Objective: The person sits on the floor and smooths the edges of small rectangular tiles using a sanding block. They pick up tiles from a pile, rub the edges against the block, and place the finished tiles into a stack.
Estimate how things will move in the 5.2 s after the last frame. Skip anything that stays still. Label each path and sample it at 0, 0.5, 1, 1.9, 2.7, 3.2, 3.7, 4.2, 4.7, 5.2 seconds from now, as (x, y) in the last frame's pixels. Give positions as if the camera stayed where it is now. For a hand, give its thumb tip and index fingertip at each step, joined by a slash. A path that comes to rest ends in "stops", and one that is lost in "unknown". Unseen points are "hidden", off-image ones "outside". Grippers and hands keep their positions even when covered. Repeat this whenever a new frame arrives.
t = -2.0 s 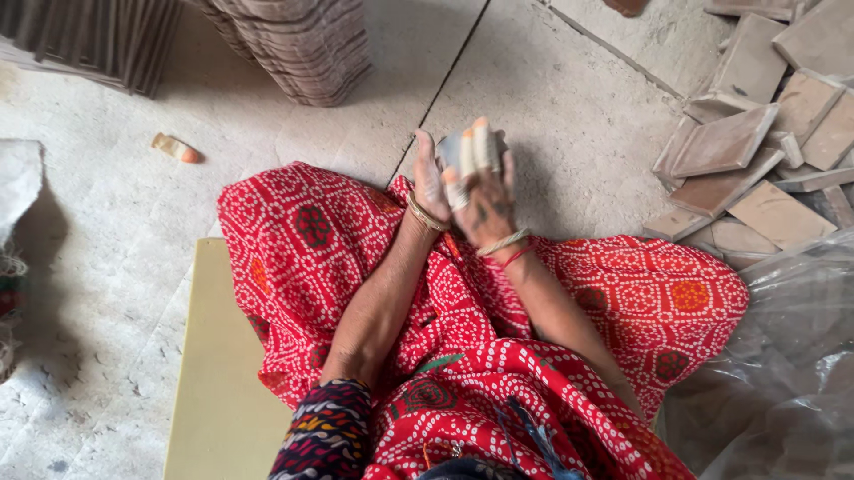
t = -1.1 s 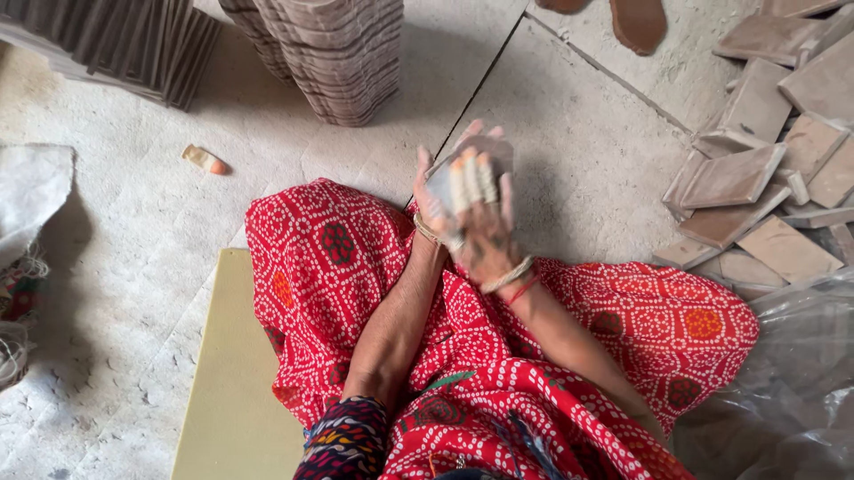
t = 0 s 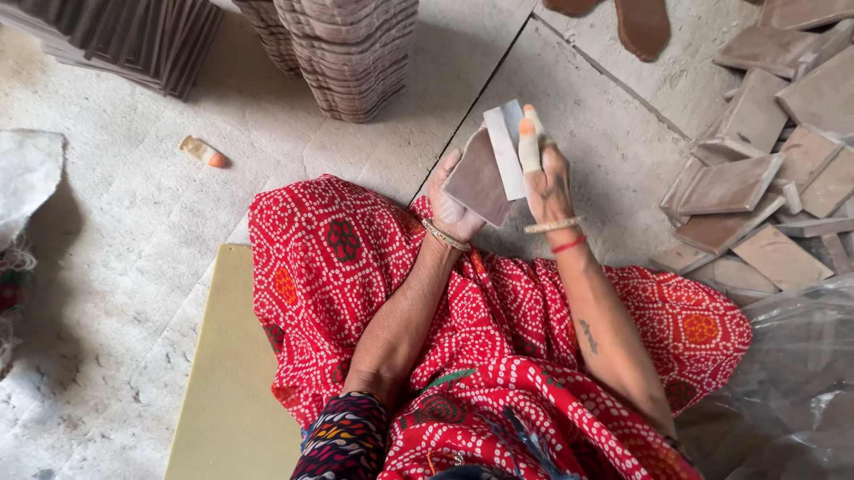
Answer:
brown arch-shaped tile: (482, 177) (478, 162) (487, 167) (486, 159) (487, 164) (468, 158) (487, 163) (471, 155) stops
small grey sandpaper piece: (507, 148) (566, 163) (500, 182) (497, 131) (490, 129) (485, 128) (450, 163) (461, 153) (472, 143) (482, 133)
left hand: (457, 152)/(491, 134) (443, 153)/(466, 106) (460, 170)/(488, 162) (450, 161)/(491, 149) (426, 155)/(467, 123) (429, 152)/(469, 123) (432, 153)/(466, 124) (427, 148)/(470, 115) (409, 148)/(457, 112) (439, 144)/(489, 122)
right hand: (529, 128)/(528, 118) (567, 157)/(575, 145) (487, 213)/(514, 165) (459, 195)/(494, 142) (440, 214)/(469, 143) (451, 191)/(482, 133) (442, 183)/(475, 123) (451, 192)/(487, 131) (427, 202)/(465, 146) (464, 184)/(497, 128)

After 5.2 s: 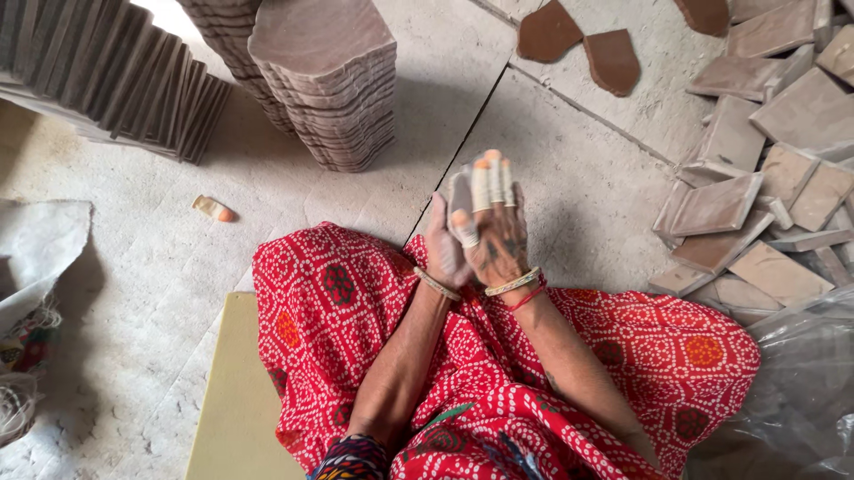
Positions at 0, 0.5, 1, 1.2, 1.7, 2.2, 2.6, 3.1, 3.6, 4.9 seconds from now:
brown arch-shaped tile: (467, 197) (448, 200) (452, 202) (440, 195) (444, 203) (462, 200) (476, 210) (486, 203) (486, 200) (471, 201)
small grey sandpaper piece: (470, 175) (463, 210) (485, 198) (451, 221) (478, 189) (458, 224) (459, 225) (460, 227) (460, 228) (563, 265)
left hand: (430, 187)/(477, 163) (394, 196)/(448, 154) (393, 199)/(438, 163) (384, 202)/(425, 165) (388, 199)/(430, 165) (403, 190)/(450, 159) (424, 181)/(480, 171) (433, 188)/(490, 175) (438, 182)/(481, 158) (422, 186)/(456, 153)
right hand: (456, 223)/(484, 169) (446, 253)/(471, 185) (439, 265)/(461, 196) (446, 261)/(470, 194) (456, 238)/(486, 188) (433, 277)/(463, 206) (461, 297)/(462, 229) (446, 280)/(462, 212) (448, 281)/(459, 219) (548, 270)/(552, 254)

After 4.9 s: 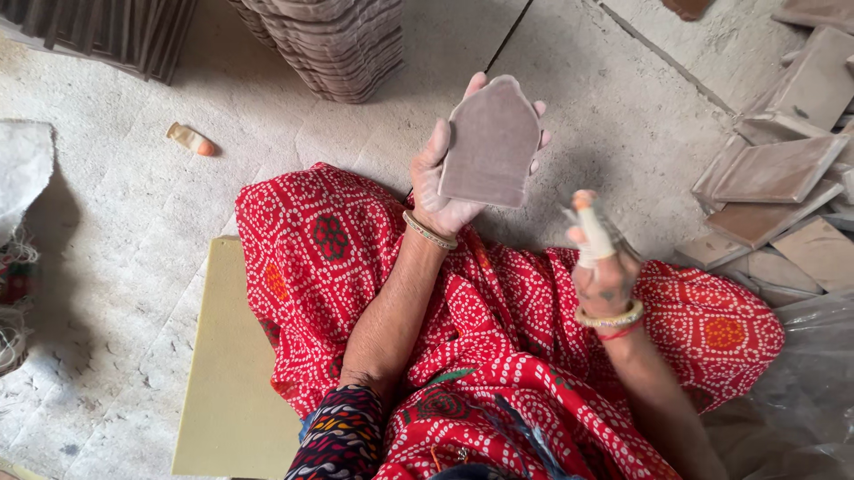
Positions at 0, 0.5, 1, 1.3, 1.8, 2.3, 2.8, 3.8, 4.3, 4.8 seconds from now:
brown arch-shaped tile: (491, 144) (502, 153) (496, 158) (502, 151) (490, 151) (487, 138) (498, 143) (491, 155) (471, 146) (478, 85)
small grey sandpaper piece: (587, 224) (491, 144) (503, 104) (468, 138) (506, 108) (456, 167) (462, 145) (538, 121) (533, 163) (509, 197)
left hand: (434, 123)/(479, 81) (444, 138)/(493, 95) (442, 132)/(500, 119) (425, 137)/(488, 98) (422, 133)/(478, 88) (410, 137)/(466, 90) (420, 139)/(479, 89) (420, 141)/(483, 88) (422, 151)/(438, 73) (388, 142)/(396, 64)
right hand: (569, 228)/(576, 211) (481, 210)/(501, 140) (478, 191)/(509, 114) (451, 213)/(479, 134) (464, 207)/(496, 127) (442, 229)/(464, 148) (446, 235)/(474, 162) (558, 135)/(545, 129) (504, 191)/(515, 149) (462, 169)/(488, 51)

